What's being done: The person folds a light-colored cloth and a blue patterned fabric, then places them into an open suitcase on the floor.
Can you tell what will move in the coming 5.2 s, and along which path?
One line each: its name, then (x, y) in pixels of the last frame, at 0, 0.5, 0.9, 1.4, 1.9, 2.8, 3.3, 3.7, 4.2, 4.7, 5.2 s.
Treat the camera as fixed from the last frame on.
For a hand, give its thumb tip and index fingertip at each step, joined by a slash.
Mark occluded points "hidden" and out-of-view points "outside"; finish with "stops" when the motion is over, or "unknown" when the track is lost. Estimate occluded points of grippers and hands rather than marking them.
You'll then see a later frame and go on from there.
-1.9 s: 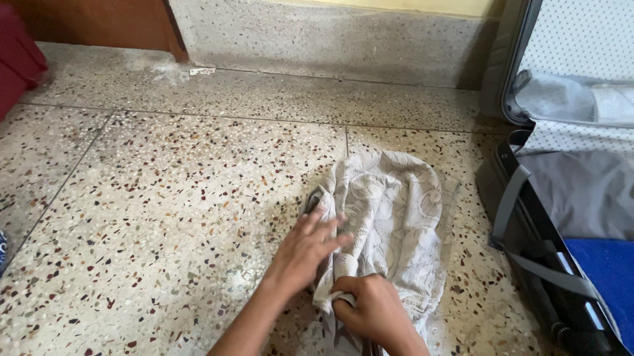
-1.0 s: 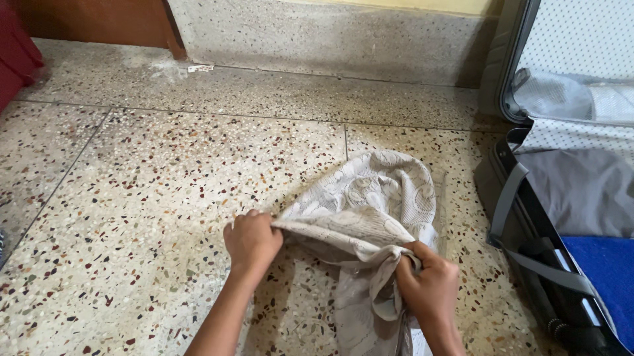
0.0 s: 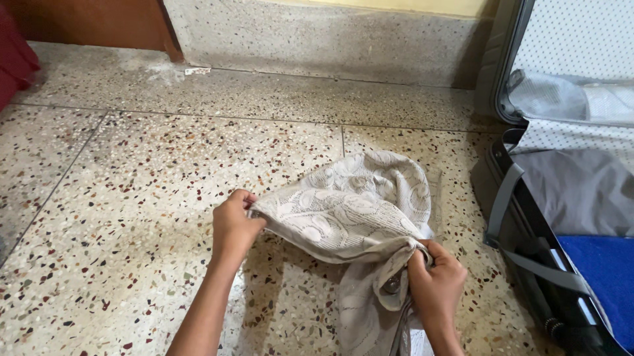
left hand: (263, 219)/(256, 200) (238, 191)/(241, 181) (258, 207)/(255, 198) (240, 186)/(246, 188) (257, 187)/(271, 200) (361, 267)/(379, 241) (289, 210)/(292, 205) (354, 257)/(362, 225) (387, 270)/(364, 263) (376, 273)/(364, 280) (368, 266)/(361, 259)
right hand: (419, 248)/(418, 237) (425, 249)/(422, 241) (424, 249)/(421, 241) (427, 249)/(423, 243) (421, 250)/(419, 242) (388, 255)/(383, 249) (411, 240)/(409, 226) (374, 251)/(370, 239) (454, 236)/(407, 223) (421, 232)/(397, 216) (385, 254)/(385, 243)

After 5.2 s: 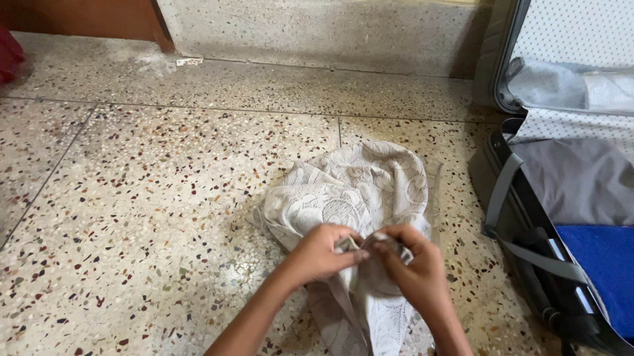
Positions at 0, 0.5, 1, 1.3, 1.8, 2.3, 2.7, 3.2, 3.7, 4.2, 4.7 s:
light grey lace cloth: (352, 225) (360, 233) (359, 226) (345, 242) (349, 232) (350, 230) (351, 229) (350, 230) (349, 229) (347, 230) (349, 238)
left hand: (362, 261)/(356, 254) (282, 213)/(290, 212) (282, 193)/(298, 194) (279, 262)/(283, 271) (342, 256)/(351, 247) (354, 243)/(349, 233) (354, 234)/(359, 236) (355, 234)/(360, 234) (347, 244)/(360, 238) (346, 265)/(364, 235) (311, 275)/(311, 269)
right hand: (380, 248)/(380, 237) (454, 223)/(449, 221) (461, 220)/(457, 214) (417, 269)/(410, 271) (365, 276)/(360, 266) (362, 263)/(362, 242) (367, 250)/(372, 231) (371, 251)/(372, 238) (363, 256)/(369, 247) (373, 246)/(377, 230) (405, 230)/(410, 222)

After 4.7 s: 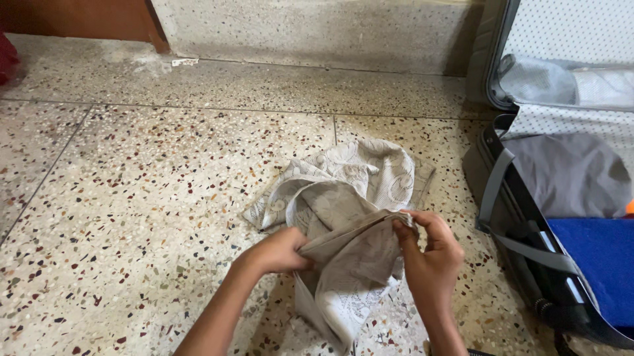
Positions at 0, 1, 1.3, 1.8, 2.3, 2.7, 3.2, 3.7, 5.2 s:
light grey lace cloth: (345, 232) (371, 242) (405, 192) (462, 205) (408, 187) (374, 144) (389, 26) (336, 185) (330, 205)
left hand: (309, 270)/(308, 264) (229, 200)/(232, 204) (177, 48)/(177, 65) outside outside (213, 38)/(225, 3) outside (249, 238)/(248, 249) (260, 258)/(258, 255)
right hand: (399, 223)/(404, 215) (497, 240)/(504, 232) outside unknown

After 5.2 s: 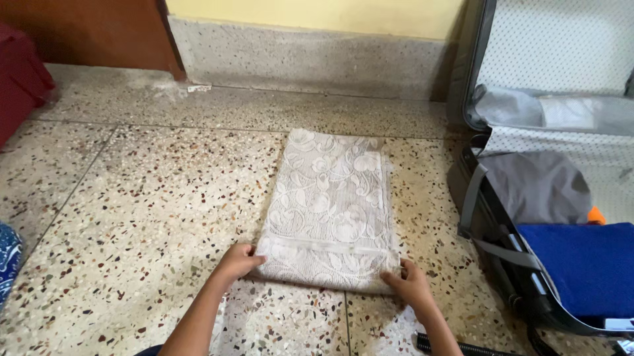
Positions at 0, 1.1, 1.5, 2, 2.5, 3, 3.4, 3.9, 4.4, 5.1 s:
light grey lace cloth: (329, 210) (331, 214) (332, 217) (332, 217) (332, 217) (333, 221) (333, 227) (331, 226) stops
left hand: (264, 260)/(262, 257) (264, 252)/(255, 248) (315, 279)/(317, 254) (307, 304)/(302, 252) (255, 280)/(285, 255) (258, 277)/(272, 272) (262, 243)/(268, 232) (267, 248)/(267, 247) (266, 250)/(255, 237) (319, 294)/(318, 241)
right hand: (382, 271)/(397, 267) (390, 266)/(408, 256) (326, 285)/(333, 255) (360, 272)/(373, 246) (388, 300)/(389, 256) (407, 288)/(392, 277) (409, 259)/(404, 251) (397, 247)/(398, 243) (385, 253)/(407, 247) (335, 265)/(348, 236)

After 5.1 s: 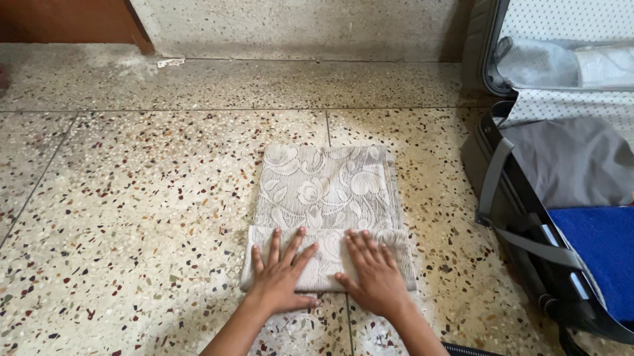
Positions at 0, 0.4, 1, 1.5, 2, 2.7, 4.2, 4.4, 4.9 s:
light grey lace cloth: (327, 220) (327, 220) (335, 204) (335, 247) (335, 245) (335, 246) (336, 249) (338, 248) (337, 253)
left hand: (318, 308)/(315, 242) (266, 281)/(308, 239) (255, 258)/(268, 247) (250, 217)/(257, 220) (258, 226)/(255, 220) (267, 227)/(266, 228) (265, 224)/(258, 218) (271, 230)/(256, 204) (311, 259)/(306, 228)
right hand: (335, 271)/(349, 235) (381, 301)/(380, 231) (407, 260)/(400, 250) (414, 233)/(406, 236) (403, 243)/(401, 238) (409, 235)/(405, 239) (410, 241)/(420, 231) (406, 242)/(425, 227) (355, 246)/(366, 216)

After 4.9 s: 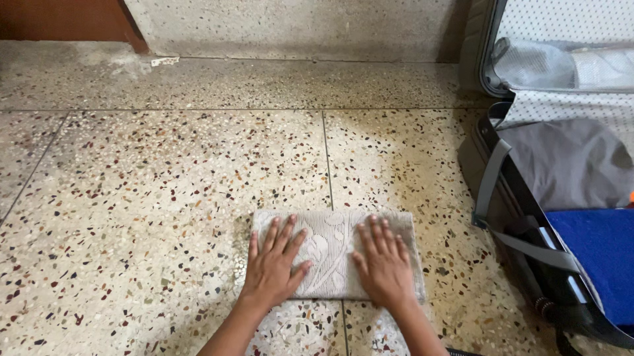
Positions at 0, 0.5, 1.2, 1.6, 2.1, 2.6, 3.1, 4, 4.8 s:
light grey lace cloth: (333, 255) (333, 256) (338, 244) (332, 223) (332, 223) (330, 227) (335, 223) (335, 225) (334, 230)
left hand: (307, 262)/(302, 230) (270, 232)/(249, 211) (264, 220)/(260, 205) (246, 247)/(252, 244) (262, 234)/(245, 242) (252, 235)/(244, 235) (257, 235)/(252, 239) (265, 245)/(270, 242) (268, 237)/(244, 210)
right hand: (352, 248)/(363, 218) (397, 244)/(420, 226) (412, 237)/(416, 220) (412, 274)/(398, 247) (401, 245)/(411, 267) (391, 262)/(398, 273) (409, 245)/(412, 246) (404, 232)/(399, 252) (386, 257)/(406, 269)

